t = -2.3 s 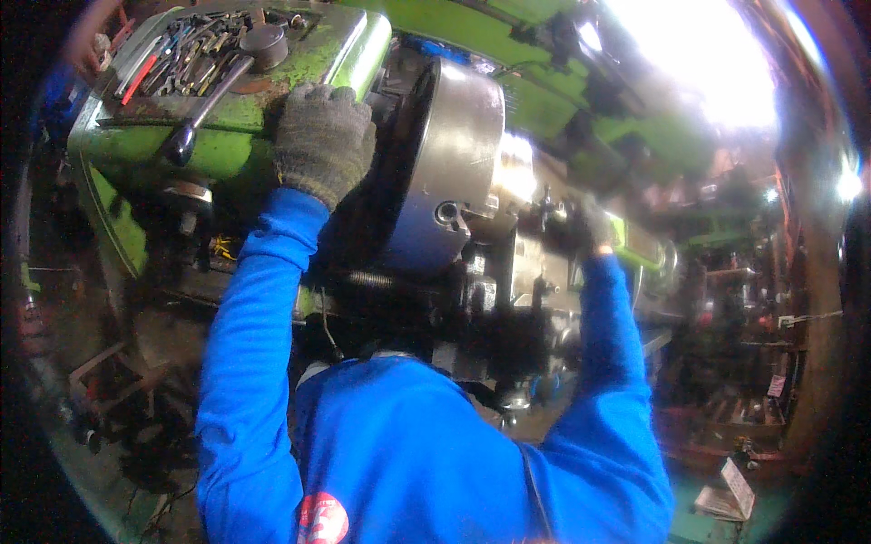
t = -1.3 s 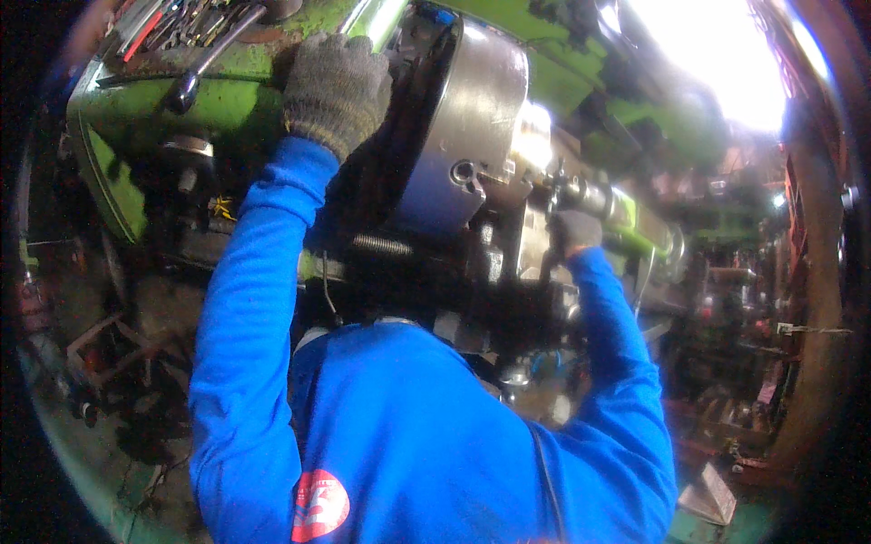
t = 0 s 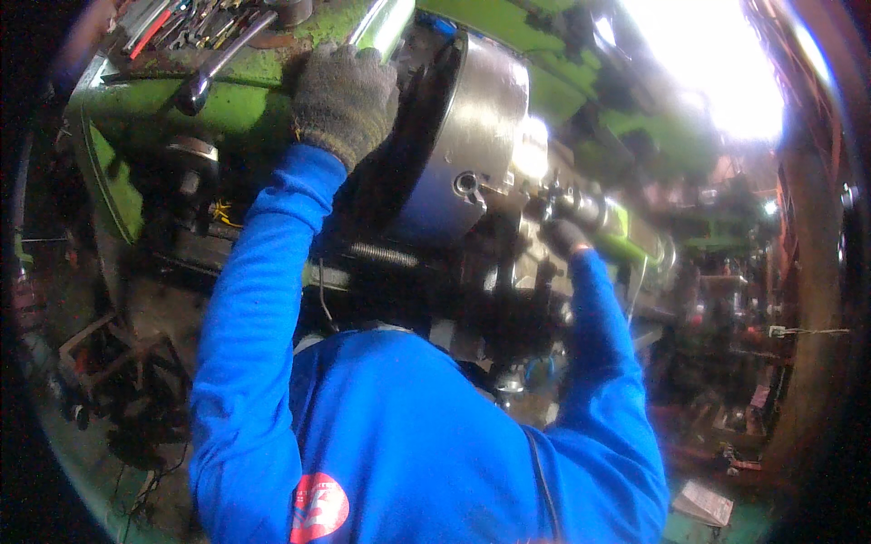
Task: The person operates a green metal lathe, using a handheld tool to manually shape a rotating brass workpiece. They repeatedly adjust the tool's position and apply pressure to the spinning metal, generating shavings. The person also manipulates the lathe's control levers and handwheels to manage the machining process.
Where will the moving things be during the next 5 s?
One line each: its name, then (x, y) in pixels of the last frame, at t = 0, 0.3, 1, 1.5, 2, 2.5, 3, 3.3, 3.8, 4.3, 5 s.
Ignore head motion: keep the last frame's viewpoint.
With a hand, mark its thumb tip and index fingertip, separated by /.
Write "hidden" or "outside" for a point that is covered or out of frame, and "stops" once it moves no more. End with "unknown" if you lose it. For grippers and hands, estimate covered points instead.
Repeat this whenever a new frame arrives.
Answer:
left hand: (387, 84)/(375, 82) (389, 84)/(378, 82) (381, 85)/(372, 82) (385, 87)/(376, 82) (379, 89)/(370, 86) (367, 90)/(357, 82) (375, 80)/(362, 80) (378, 81)/(364, 78) (375, 81)/(363, 79) (371, 80)/(361, 79) (367, 87)/(357, 82)
right hand: (539, 232)/(541, 234) (542, 231)/(546, 228) (557, 197)/(565, 195) (539, 202)/(548, 193) (608, 152)/(611, 148) (567, 159)/(562, 159) (553, 170)/(544, 169) (552, 168)/(541, 166) (548, 171)/(542, 170) (559, 172)/(546, 170) (571, 157)/(567, 156)

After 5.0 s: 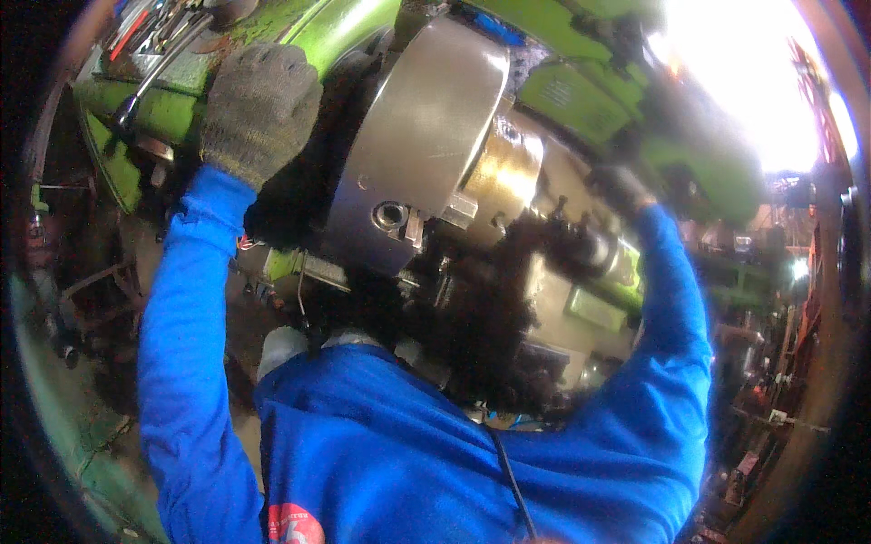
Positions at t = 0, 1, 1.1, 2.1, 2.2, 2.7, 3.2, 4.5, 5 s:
small silver metal wrench: hidden (404, 343) (407, 348) (464, 277) hidden hidden hidden (508, 220) hidden
left hand: (312, 86)/(302, 80) (372, 302)/(372, 277) (378, 342)/(388, 318) (391, 132)/(395, 83) (356, 71)/(353, 30) (332, 71)/(329, 47) (333, 67)/(325, 54) (326, 63)/(317, 54) (321, 64)/(310, 57)
right hand: (595, 186)/(590, 183) (493, 330)/(501, 308) (482, 329)/(491, 309) (457, 279)/(450, 276) (462, 255)/(461, 255) (488, 217)/(497, 217) (510, 203)/(531, 201) (517, 229)/(508, 219) (504, 212)/(518, 205)

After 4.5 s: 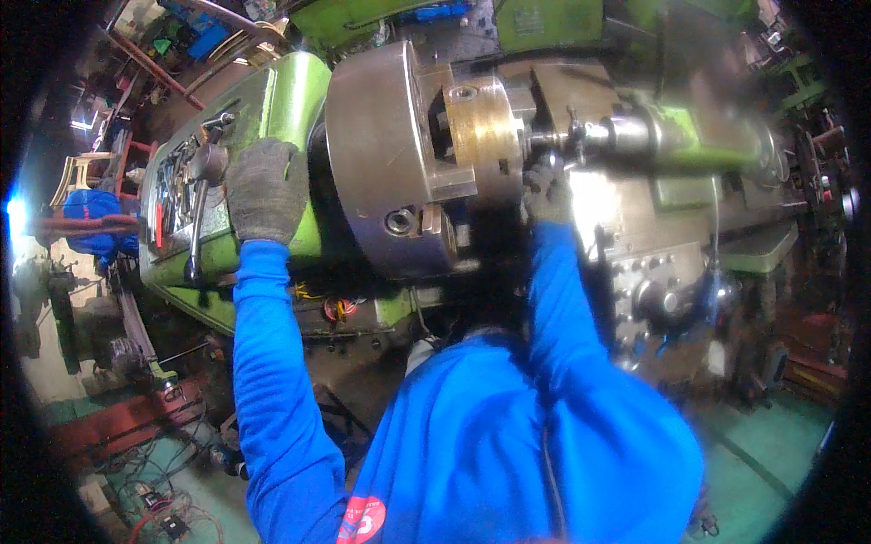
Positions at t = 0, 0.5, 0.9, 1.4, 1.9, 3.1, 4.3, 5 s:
small silver metal wrench: (550, 160) hidden hidden hidden hidden hidden hidden (526, 227)
right hand: (563, 162)/(549, 159) (543, 156)/(550, 142) (551, 151)/(559, 138) (547, 135)/(550, 115) (565, 146)/(566, 133) (573, 141)/(565, 128) (558, 116)/(550, 119) (562, 187)/(553, 195)

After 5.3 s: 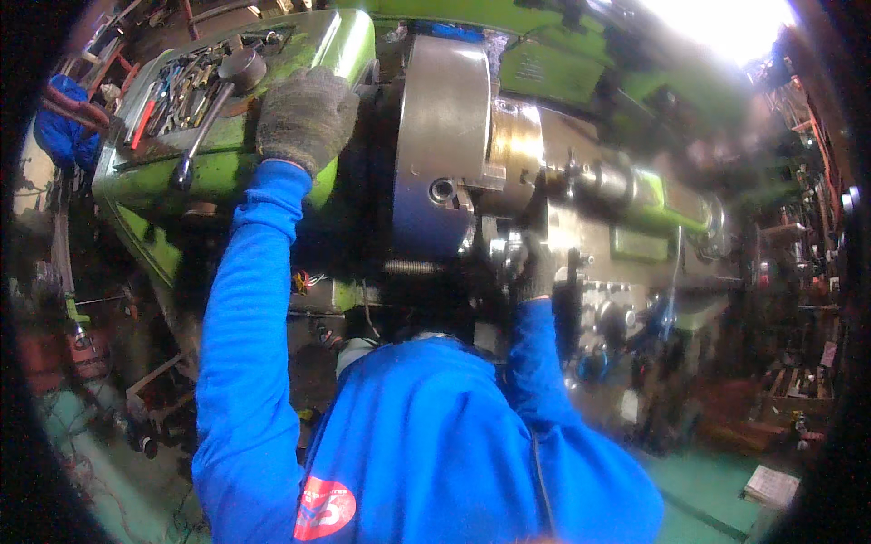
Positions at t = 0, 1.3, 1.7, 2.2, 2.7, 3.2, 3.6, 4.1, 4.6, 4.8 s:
right hand: (521, 235)/(525, 243) (603, 165)/(608, 163) (599, 173)/(601, 168) (593, 172)/(598, 165) (590, 168)/(593, 160) (601, 171)/(606, 166) (597, 174)/(596, 162) (598, 174)/(601, 164) (589, 166)/(599, 163) (591, 170)/(599, 166)

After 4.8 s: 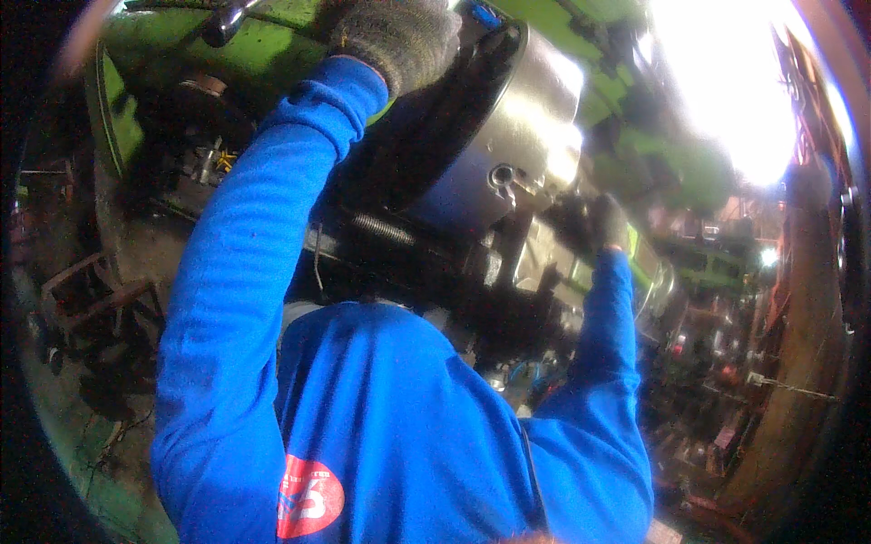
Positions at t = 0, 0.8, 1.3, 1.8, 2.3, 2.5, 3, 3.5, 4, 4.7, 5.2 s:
small silver metal wrench: hidden hidden hidden hidden (389, 355) (383, 350) (450, 292) (575, 256) (548, 218) (553, 215) (541, 210)
left hand: (452, 37)/(430, 29) (448, 34)/(429, 32) (445, 26)/(429, 27) (459, 39)/(441, 29) (381, 357)/(407, 353) (371, 357)/(377, 347) (386, 328)/(418, 328) (435, 72)/(446, 43) (399, 52)/(400, 40) (404, 49)/(398, 43) (396, 46)/(392, 39)
right hand: (587, 204)/(594, 203) (585, 209)/(589, 194) (590, 210)/(595, 199) (582, 253)/(587, 247) (384, 366)/(381, 357) (395, 363)/(404, 358) (394, 327)/(406, 323) (547, 242)/(544, 242) (554, 229)/(550, 230) (548, 223)/(549, 229) (533, 218)/(536, 214)

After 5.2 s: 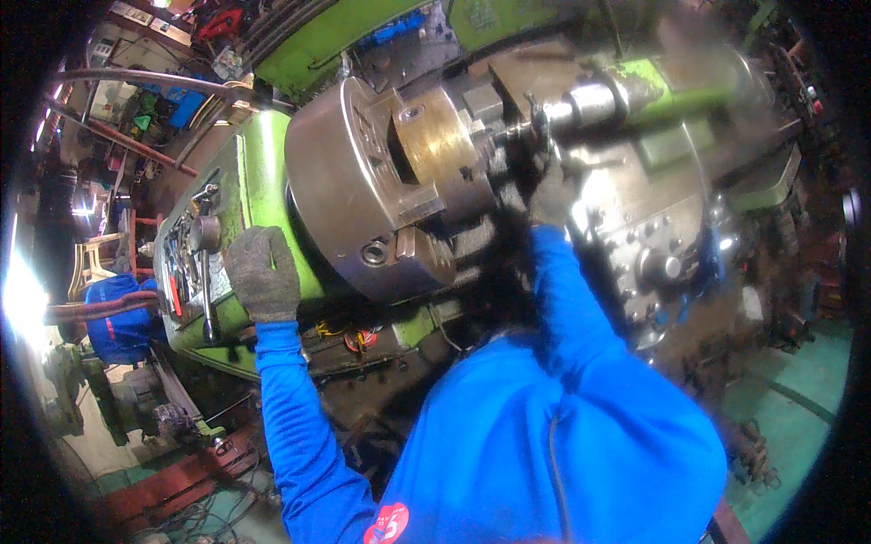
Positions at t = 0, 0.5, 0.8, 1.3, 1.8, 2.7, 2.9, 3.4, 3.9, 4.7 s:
small silver metal wrench: (551, 147) (555, 149) (552, 145) (552, 144) (557, 154) (551, 175) (545, 180) hidden hidden hidden
right hand: (549, 164)/(553, 153) (546, 158)/(554, 154) (554, 151)/(561, 152) (556, 150)/(551, 149) (565, 149)/(557, 147) (554, 173)/(555, 165) (554, 169)/(554, 166) (586, 177)/(582, 167) (564, 39)/(559, 34) (576, 98)/(569, 97)

